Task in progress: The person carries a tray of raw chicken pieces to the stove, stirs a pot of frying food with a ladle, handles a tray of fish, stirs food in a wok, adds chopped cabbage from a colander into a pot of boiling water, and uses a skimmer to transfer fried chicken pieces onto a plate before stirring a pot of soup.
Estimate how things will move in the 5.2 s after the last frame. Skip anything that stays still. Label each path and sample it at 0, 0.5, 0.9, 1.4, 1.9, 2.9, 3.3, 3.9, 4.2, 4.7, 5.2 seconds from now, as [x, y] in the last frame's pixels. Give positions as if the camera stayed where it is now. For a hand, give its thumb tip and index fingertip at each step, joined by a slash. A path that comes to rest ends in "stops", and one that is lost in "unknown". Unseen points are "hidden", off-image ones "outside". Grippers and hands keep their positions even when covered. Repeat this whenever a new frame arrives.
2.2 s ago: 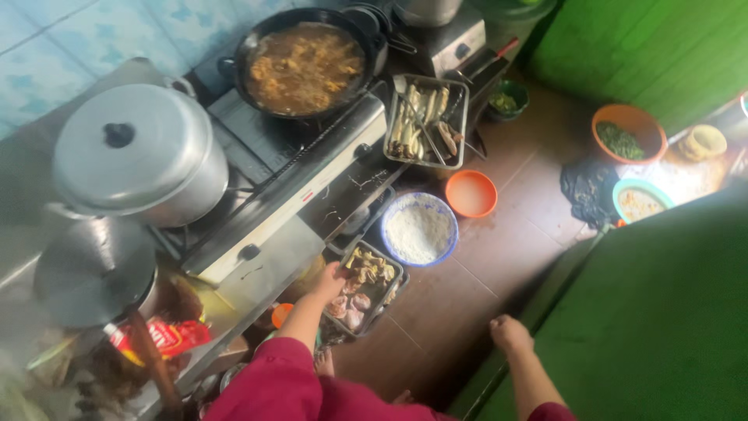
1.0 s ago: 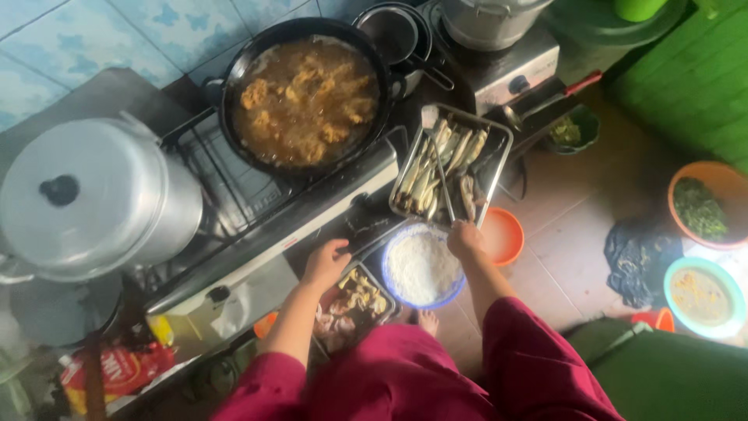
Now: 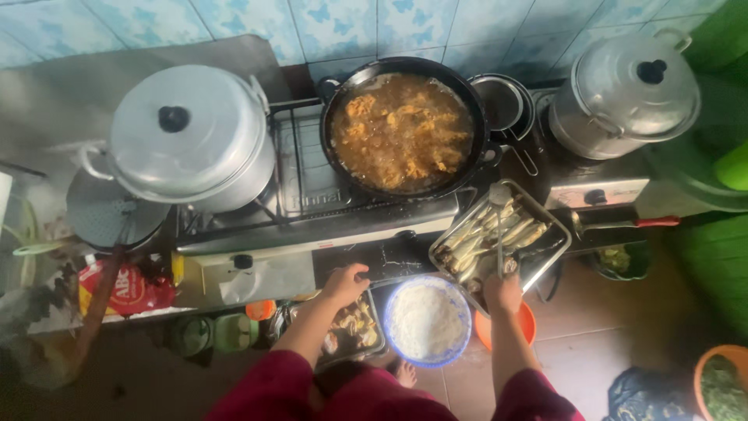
metal slotted spatula: [500, 232] [506, 175] [503, 161] [471, 157] [440, 151] [446, 144] [442, 165] [421, 170] [431, 132] [432, 133] [451, 156]
left hand: [369, 281]/[366, 267] [338, 270]/[340, 252] [318, 271]/[315, 253] [349, 232]/[343, 217] [356, 227]/[350, 213] [345, 229]/[339, 215] [341, 237]/[334, 223] stops
right hand: [496, 270]/[506, 275] [537, 240]/[541, 236] [537, 182]/[540, 179] [503, 170]/[508, 165] [466, 164]/[464, 160] [506, 171]/[498, 160] [508, 195]/[498, 183] [487, 192]/[470, 178] [490, 166]/[481, 156] [486, 168]/[478, 160] [516, 187]/[507, 175]

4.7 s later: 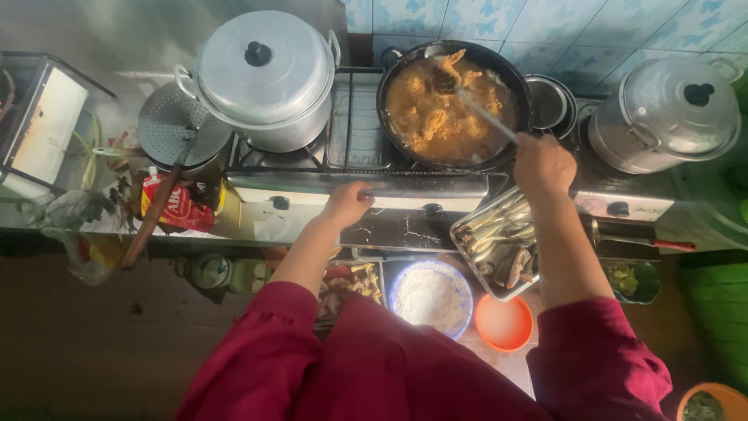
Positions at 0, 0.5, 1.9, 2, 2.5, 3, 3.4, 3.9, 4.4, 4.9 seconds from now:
metal slotted spatula: [482, 111] [494, 135] [496, 80] [495, 80] [470, 106] [484, 107] [479, 127] [484, 122] [444, 209] [374, 249]
left hand: [372, 200]/[368, 187] [372, 199]/[368, 186] [364, 205]/[357, 193] [364, 205]/[358, 192] [363, 207]/[359, 195] [369, 207]/[366, 194] [391, 201]/[388, 187] [394, 204]/[392, 190] [375, 218]/[371, 217] [346, 258]/[342, 257]
right hand: [524, 153]/[518, 145] [549, 174]/[542, 163] [532, 111]/[530, 109] [533, 118]/[530, 114] [504, 131]/[502, 129] [518, 143]/[514, 136] [517, 161]/[510, 154] [517, 169]/[514, 162] [491, 263]/[492, 262] [409, 269]/[412, 264]

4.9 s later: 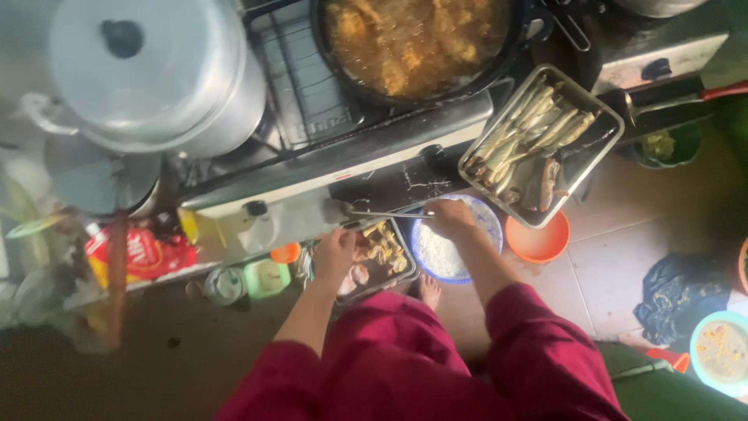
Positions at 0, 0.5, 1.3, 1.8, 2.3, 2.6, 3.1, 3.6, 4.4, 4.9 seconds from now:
metal slotted spatula: [380, 214] [379, 195] [383, 188] stops
metal tray of fish: [541, 145] [541, 145] [546, 152] [533, 235] [592, 306] [688, 316] outside outside outside [702, 214]
left hand: [353, 234]/[348, 233] [386, 228]/[378, 219] [414, 235]/[409, 228] [428, 235]/[423, 224] [518, 244]/[512, 245] [611, 230]/[611, 239] [704, 207]/[674, 207] outside/[733, 182] [723, 187]/[699, 190] [670, 188]/[645, 188]
right hand: [424, 221]/[425, 213] [438, 197]/[437, 185] [511, 225]/[512, 212] [501, 298]/[499, 283] [540, 363]/[544, 352] [606, 376]/[614, 366] [685, 360]/[689, 337] [736, 330]/[735, 312] [737, 295]/[730, 283] [678, 260]/[674, 253]

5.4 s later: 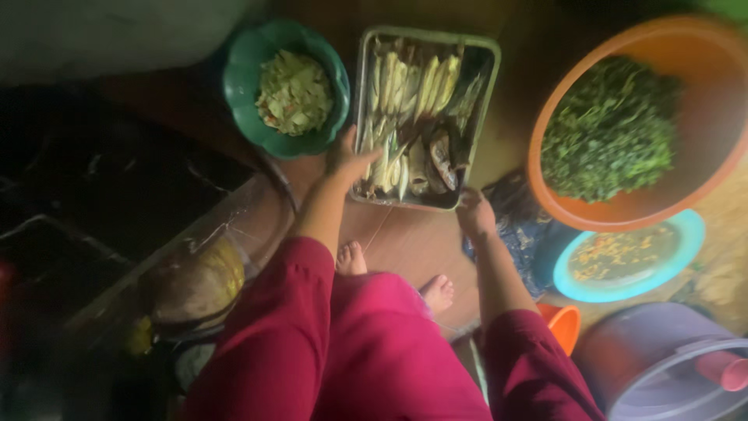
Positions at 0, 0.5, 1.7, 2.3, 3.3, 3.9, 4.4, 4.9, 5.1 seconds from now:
left hand: [396, 140]/[360, 106] [348, 270]/[333, 232] outside outside outside outside outside outside outside
right hand: [452, 190]/[454, 166] [419, 282]/[407, 226] outside outside outside outside outside outside outside

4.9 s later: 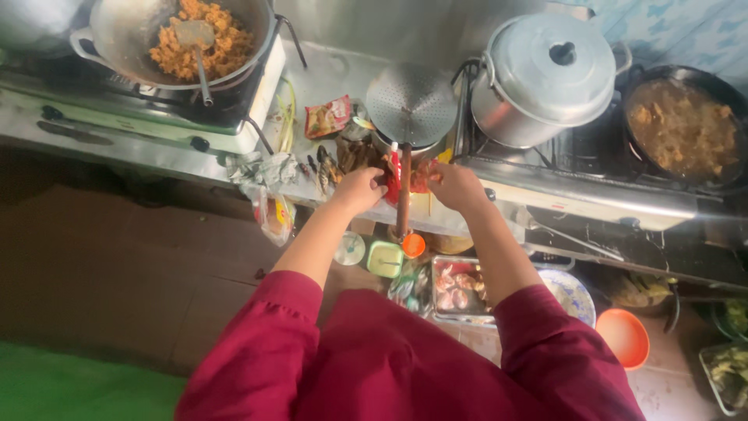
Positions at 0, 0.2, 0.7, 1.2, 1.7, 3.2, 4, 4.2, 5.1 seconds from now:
grey patterned cloth: [262, 170] [262, 170] [262, 170] [262, 170] [262, 170] [246, 176] [136, 140] [90, 116] [120, 56]
long solid metal spatula: [200, 61] [200, 61] [200, 61] [200, 61] [200, 61] [200, 61] [189, 53] [213, 59] [251, 55]
left hand: [385, 191]/[381, 175] [384, 192]/[380, 176] [409, 182]/[404, 170] [421, 182]/[414, 168] [404, 179]/[397, 166] [225, 193]/[220, 182] [134, 156]/[135, 149] [96, 133]/[101, 129] [126, 60]/[124, 69]
right hand: [431, 183]/[433, 174] [430, 191]/[432, 182] [465, 190]/[464, 182] [479, 197]/[477, 192] [463, 186]/[461, 181] [249, 179]/[256, 162] [212, 107]/[211, 95] [242, 104]/[245, 83] [291, 55]/[299, 60]

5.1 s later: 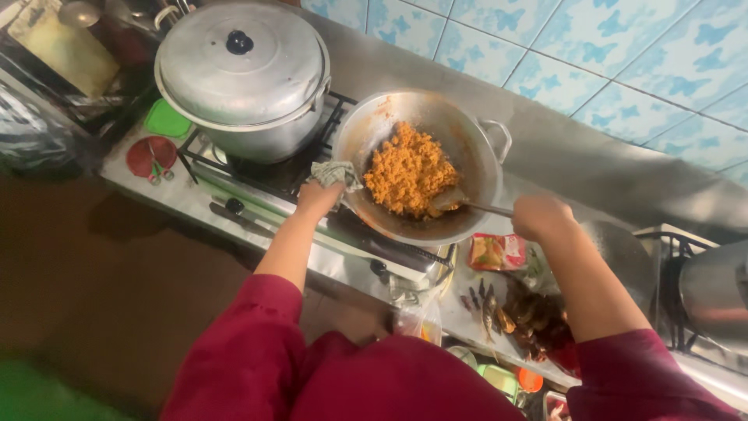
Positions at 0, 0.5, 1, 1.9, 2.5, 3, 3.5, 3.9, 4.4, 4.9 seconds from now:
long solid metal spatula: [473, 206] [467, 178] [455, 179] [444, 175] [437, 216] [402, 214] [452, 188] [433, 218] [442, 200] [424, 205]
right hand: [525, 222]/[525, 222] [511, 204]/[510, 206] [484, 205]/[490, 207] [477, 208]/[483, 209] [467, 231]/[470, 229] [441, 239]/[441, 234] [474, 223]/[476, 226] [470, 249]/[474, 249] [458, 233]/[458, 234] [452, 239]/[455, 241]

